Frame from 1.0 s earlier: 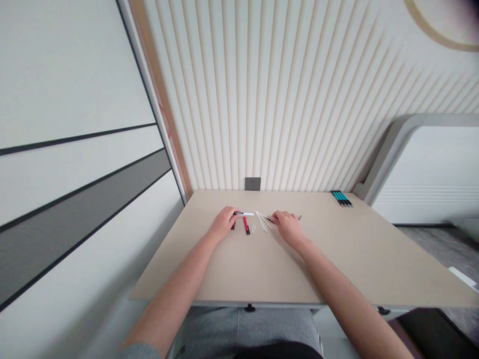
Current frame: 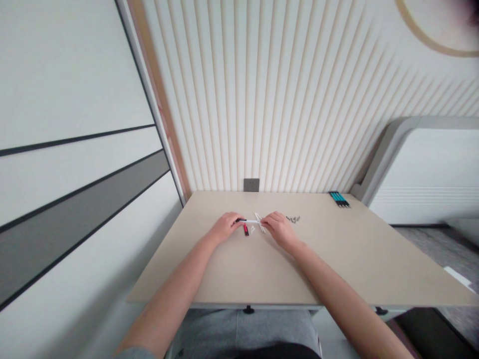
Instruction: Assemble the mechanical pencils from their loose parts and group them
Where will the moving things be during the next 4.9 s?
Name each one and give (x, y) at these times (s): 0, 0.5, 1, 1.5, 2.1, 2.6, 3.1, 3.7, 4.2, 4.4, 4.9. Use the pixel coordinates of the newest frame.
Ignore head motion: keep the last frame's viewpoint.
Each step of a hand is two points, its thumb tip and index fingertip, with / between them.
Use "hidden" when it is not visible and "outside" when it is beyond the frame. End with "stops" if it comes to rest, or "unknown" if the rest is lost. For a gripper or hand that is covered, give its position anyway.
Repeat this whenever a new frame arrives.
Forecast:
right hand: (262, 224)/(261, 224) (263, 224)/(261, 225) (262, 223)/(261, 220) (265, 221)/(263, 222) (265, 221)/(264, 223) (266, 222)/(266, 225) (264, 224)/(263, 226) (280, 212)/(276, 210) (289, 217)/(288, 220) (289, 217)/(288, 219) (273, 218)/(269, 219)

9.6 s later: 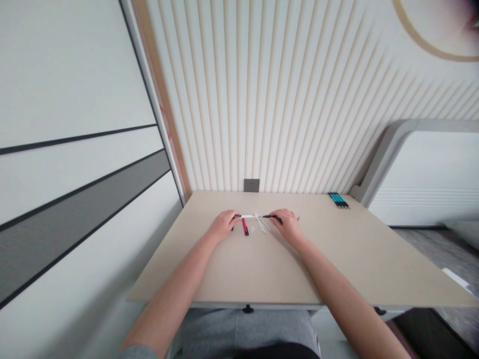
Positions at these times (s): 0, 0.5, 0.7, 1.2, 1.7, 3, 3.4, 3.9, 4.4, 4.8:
right hand: (271, 218)/(269, 217) (272, 218)/(270, 217) (272, 218)/(270, 217) (271, 219)/(269, 218) (274, 218)/(271, 216) (267, 221)/(265, 220) (264, 223)/(261, 223) (265, 222)/(264, 225) (267, 220)/(267, 229) (265, 222)/(264, 226)

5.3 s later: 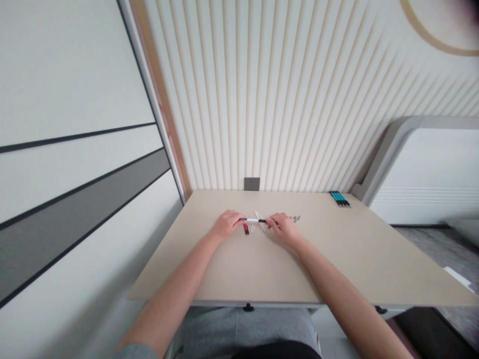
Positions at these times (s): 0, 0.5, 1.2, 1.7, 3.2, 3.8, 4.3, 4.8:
left hand: (246, 222)/(246, 221) (246, 223)/(246, 221) (245, 222)/(246, 220) (243, 220)/(243, 219) (242, 219)/(243, 218) stops
right hand: (266, 220)/(266, 227) (266, 221)/(266, 228) (265, 223)/(266, 230) (270, 218)/(266, 215) (297, 215)/(295, 215) (296, 216)/(295, 218) (276, 209)/(275, 211) (270, 217)/(268, 216)

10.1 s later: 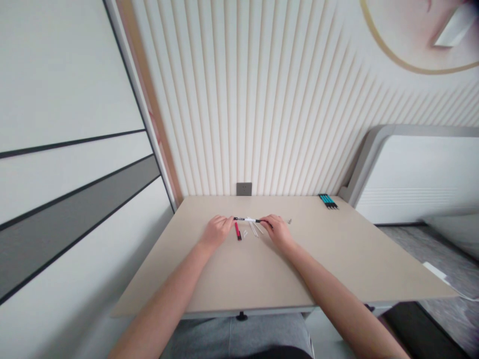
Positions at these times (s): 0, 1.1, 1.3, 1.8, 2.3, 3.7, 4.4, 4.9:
white mechanical pencil barrel: (250, 219) (245, 222) (245, 223) (244, 224) (260, 205) (333, 199) stops
black pencil grip: (260, 220) (256, 221) (256, 223) (255, 226) (268, 211) (336, 204) stops
right hand: (261, 223)/(258, 223) (261, 222)/(260, 222) (261, 223)/(260, 225) (258, 229)/(255, 228) (272, 214)/(270, 214) (341, 205)/(341, 206) (343, 206)/(343, 205) (293, 205)/(288, 204)

